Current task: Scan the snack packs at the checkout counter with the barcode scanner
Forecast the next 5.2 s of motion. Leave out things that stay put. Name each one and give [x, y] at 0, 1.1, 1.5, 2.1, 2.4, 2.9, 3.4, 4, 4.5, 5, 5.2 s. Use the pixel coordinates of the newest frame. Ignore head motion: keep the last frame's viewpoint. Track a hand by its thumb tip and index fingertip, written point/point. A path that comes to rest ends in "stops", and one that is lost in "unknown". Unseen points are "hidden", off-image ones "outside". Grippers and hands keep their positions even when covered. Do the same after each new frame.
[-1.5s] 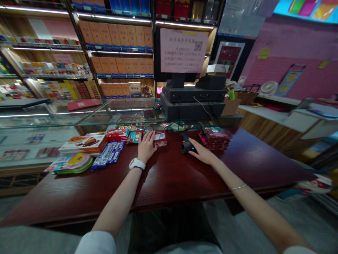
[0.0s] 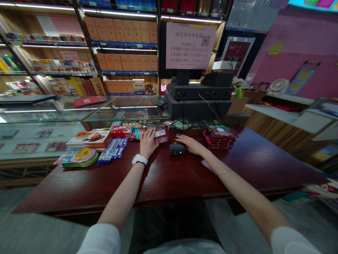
black handheld barcode scanner: [177, 148] [184, 136] [178, 141] [177, 140] [177, 141] [189, 148] [199, 155] stops
right hand: [188, 146]/[175, 140] [186, 143]/[184, 139] [180, 148]/[180, 144] [180, 148]/[180, 143] [181, 148]/[179, 140] [196, 151]/[187, 144] [205, 155]/[195, 150] [189, 139]/[180, 131] unknown

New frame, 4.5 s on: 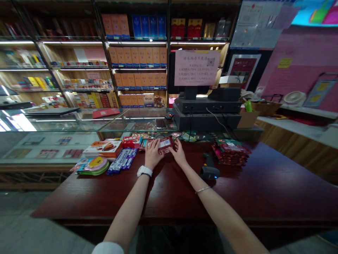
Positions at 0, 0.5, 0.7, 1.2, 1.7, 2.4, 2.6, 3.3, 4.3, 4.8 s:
dark red and green snack pack: [164, 145] [167, 145] [168, 144] [163, 147] [147, 147] [148, 144] [147, 145] [147, 144] stops
left hand: [162, 153]/[161, 140] [163, 152]/[163, 138] [163, 149]/[164, 138] [156, 149]/[162, 147] [146, 156]/[145, 147] [146, 151]/[145, 147] [144, 152]/[144, 149] [146, 157]/[146, 149] [147, 157]/[148, 146] [177, 158]/[179, 147]

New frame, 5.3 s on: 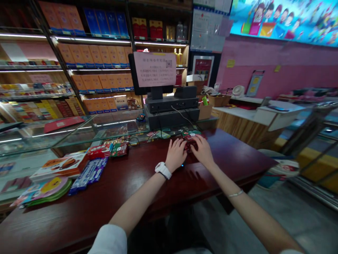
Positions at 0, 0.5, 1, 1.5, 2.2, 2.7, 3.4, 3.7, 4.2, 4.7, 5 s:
dark red and green snack pack: [191, 136] [191, 136] [194, 136] [195, 137] [155, 138] [141, 148] [143, 150] [144, 151] [143, 153] [144, 156] [144, 156]
left hand: [185, 151]/[187, 142] [188, 146]/[188, 136] [191, 141]/[188, 136] [189, 141]/[191, 134] [146, 145]/[151, 139] [133, 151]/[136, 148] [140, 157]/[139, 143] [137, 159]/[141, 144] [142, 161]/[139, 146] [143, 164]/[142, 148] [142, 165]/[139, 147]
right hand: [192, 144]/[191, 137] [200, 142]/[204, 133] [198, 141]/[198, 135] [200, 140]/[200, 134] [164, 140]/[161, 136] [146, 150]/[145, 149] [148, 147]/[151, 147] [148, 147]/[151, 147] [147, 160]/[144, 144] [151, 158]/[145, 147] [152, 157]/[146, 147]

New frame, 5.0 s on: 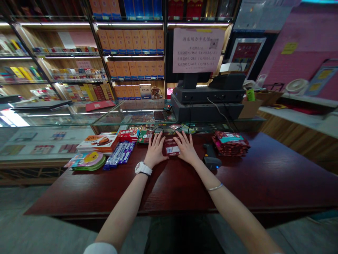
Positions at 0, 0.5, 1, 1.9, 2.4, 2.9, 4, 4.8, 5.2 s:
black handheld barcode scanner: [212, 160] [212, 160] [212, 160] [210, 160] [195, 160] [188, 153] [187, 152] [201, 154] [203, 155]
dark red and green snack pack: [171, 147] [171, 147] [171, 143] [171, 142] [170, 142] [168, 141] stops
left hand: [167, 156]/[166, 138] [167, 156]/[168, 140] [167, 154]/[166, 137] [168, 154]/[166, 137] [167, 153]/[165, 137] [166, 151]/[163, 136] stops
right hand: [178, 151]/[173, 139] [177, 151]/[173, 139] [181, 151]/[179, 134] [221, 159]/[209, 151] [204, 160]/[191, 151] [195, 158]/[187, 150] [190, 160]/[188, 154] [207, 153]/[196, 147] [208, 150]/[198, 148]

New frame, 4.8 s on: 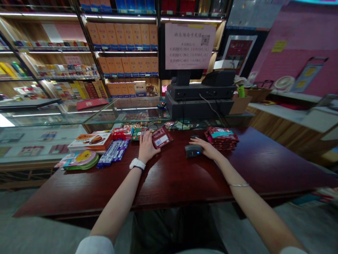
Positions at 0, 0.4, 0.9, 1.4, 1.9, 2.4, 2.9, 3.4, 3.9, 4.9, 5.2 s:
black handheld barcode scanner: [194, 150] [195, 150] [196, 152] [200, 152] [202, 149] stops
dark red and green snack pack: [161, 138] [161, 137] [160, 137] [161, 135] [161, 136] [165, 139] [163, 138] [162, 139] [160, 142] [164, 138] [151, 132]
left hand: [159, 148]/[155, 133] [158, 148]/[154, 133] [158, 147]/[154, 132] [159, 147]/[154, 132] [159, 147]/[154, 131] [161, 148]/[160, 131] [160, 139]/[161, 143] [156, 139]/[158, 140] [151, 135]/[150, 139] [160, 148]/[157, 132] [153, 142]/[143, 131]
right hand: [199, 149]/[190, 143] [201, 146]/[191, 144] [191, 146]/[192, 149] [193, 146]/[191, 143] [169, 134]/[173, 125] [170, 135]/[174, 140] [163, 143]/[162, 144] [163, 144]/[162, 140] [166, 143]/[168, 138] [170, 137]/[171, 130] [161, 144]/[157, 132]

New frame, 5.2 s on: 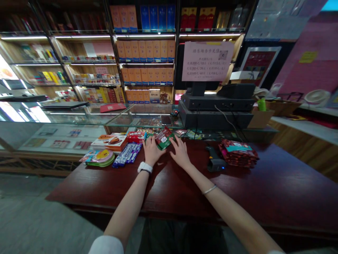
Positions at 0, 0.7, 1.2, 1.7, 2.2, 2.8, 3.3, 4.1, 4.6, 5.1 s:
dark red and green snack pack: [164, 138] [152, 138] [153, 141] [152, 140] [152, 138] stops
left hand: [165, 149]/[157, 137] [156, 144]/[144, 140] [146, 144]/[146, 142] [145, 147]/[149, 145] [146, 145]/[148, 143] [147, 146]/[147, 142] [144, 144]/[142, 136] [179, 154]/[186, 145] [218, 157]/[223, 151] [232, 157]/[233, 149]
right hand: [172, 151]/[170, 139] [161, 146]/[156, 138] [158, 146]/[157, 143] [157, 147]/[153, 147] [158, 148]/[155, 143] [155, 153]/[154, 142] [154, 154]/[153, 140] [188, 157]/[184, 143] [234, 157]/[233, 147] [245, 159]/[253, 150]

